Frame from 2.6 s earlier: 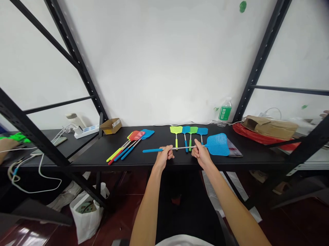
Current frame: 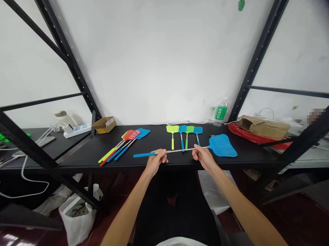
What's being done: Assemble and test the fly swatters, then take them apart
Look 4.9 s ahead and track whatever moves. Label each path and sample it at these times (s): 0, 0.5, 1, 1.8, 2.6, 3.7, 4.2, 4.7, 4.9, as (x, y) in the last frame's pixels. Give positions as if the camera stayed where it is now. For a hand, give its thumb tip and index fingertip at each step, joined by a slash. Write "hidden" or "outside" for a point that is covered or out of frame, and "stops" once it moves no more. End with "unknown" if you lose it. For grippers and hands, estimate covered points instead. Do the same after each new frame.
left hand: (165, 149)/(166, 158) (158, 148)/(158, 156) (153, 146)/(150, 155) (150, 147)/(148, 156) (151, 148)/(151, 156) stops
right hand: (195, 144)/(193, 154) (198, 142)/(197, 151) (200, 140)/(200, 149) (202, 140)/(201, 149) (202, 141)/(199, 151) (202, 140)/(198, 149) stops

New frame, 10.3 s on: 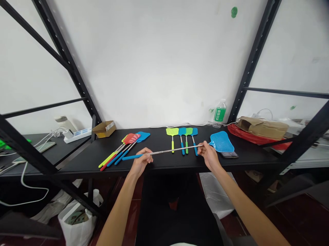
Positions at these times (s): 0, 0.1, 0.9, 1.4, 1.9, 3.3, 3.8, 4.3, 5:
left hand: (151, 155)/(151, 154) (151, 156)/(151, 154) (150, 152)/(151, 151) (150, 148)/(152, 156) (152, 151)/(151, 157) (153, 154)/(152, 152) (151, 152)/(150, 150) (151, 150)/(151, 152) (145, 147)/(146, 148)
right hand: (204, 141)/(199, 146) (204, 141)/(199, 146) (204, 141)/(199, 146) (204, 141)/(199, 146) (205, 141)/(200, 146) (207, 141)/(201, 143) (206, 141)/(202, 143) (206, 142)/(202, 143) (210, 139)/(206, 139)

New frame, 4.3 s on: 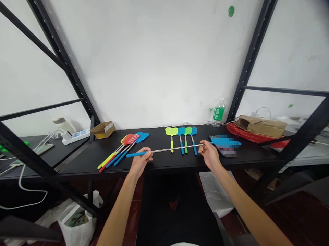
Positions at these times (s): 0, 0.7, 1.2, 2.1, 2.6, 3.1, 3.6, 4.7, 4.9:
blue telescopic fly swatter: (184, 147) (183, 145) (174, 145) (196, 154) (197, 153) (196, 151) (192, 151) (190, 151) (188, 152)
left hand: (150, 151)/(150, 152) (144, 147)/(146, 149) (137, 153)/(138, 151) (140, 168)/(142, 160) (143, 163)/(144, 159) (146, 162)/(147, 158) (147, 161)/(148, 158) (145, 162)/(146, 158) (148, 162)/(149, 159)
right hand: (205, 141)/(201, 143) (209, 139)/(205, 139) (231, 134)/(231, 130) (255, 139)/(252, 129) (252, 138)/(248, 130) (245, 136)/(239, 129) (232, 136)/(227, 129) (230, 137)/(225, 127) (226, 138)/(221, 129)

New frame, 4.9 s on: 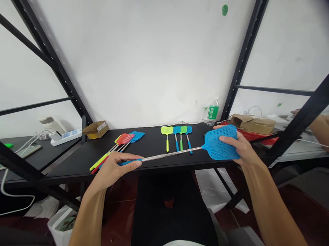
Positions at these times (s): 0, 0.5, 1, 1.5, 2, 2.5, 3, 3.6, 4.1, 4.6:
blue telescopic fly swatter: (179, 152) (175, 157) (179, 154) (159, 128) (162, 139) (160, 140) stops
blue telescopic fly swatter: (126, 146) (126, 146) (126, 146) (126, 146) (126, 146) (127, 148) (176, 143) (186, 151) (187, 157) (185, 157)
left hand: (141, 163)/(142, 159) (154, 164)/(156, 160) (157, 163)/(159, 162) (151, 137)/(152, 134) (157, 143)/(154, 145) (124, 153)/(121, 156) (164, 157)/(165, 153) (176, 165)/(180, 169) (174, 168)/(178, 169) (173, 165)/(169, 173)
right hand: (219, 136)/(214, 128) (201, 143)/(195, 131) (200, 143)/(194, 132) (219, 129)/(216, 124) (209, 133)/(205, 130) (204, 135)/(200, 133) (188, 143)/(182, 145) (187, 142)/(180, 152) (185, 145)/(189, 160) (183, 147)/(192, 158)

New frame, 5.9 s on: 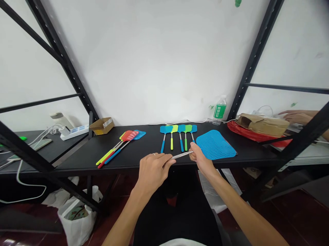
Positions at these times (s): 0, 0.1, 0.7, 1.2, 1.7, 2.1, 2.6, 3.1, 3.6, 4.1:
blue telescopic fly swatter: (190, 152) (190, 152) (189, 150) (187, 148) (194, 141) (190, 146) (195, 158) (187, 154) (186, 152) (182, 151)
left hand: (173, 160)/(172, 161) (173, 159)/(172, 158) (167, 155)/(166, 156) (162, 152)/(161, 152) (173, 159)/(175, 156) (162, 148)/(164, 160) (172, 153)/(167, 171) (170, 154)/(168, 166) (159, 148)/(156, 164) (155, 148)/(152, 162)
right hand: (190, 143)/(197, 156) (191, 142)/(198, 156) (195, 140)/(202, 153) (200, 137)/(207, 151) (208, 135)/(213, 148) (204, 136)/(209, 153) (186, 151)/(195, 169) (190, 146)/(200, 163) (190, 145)/(201, 160) (192, 144)/(203, 158)

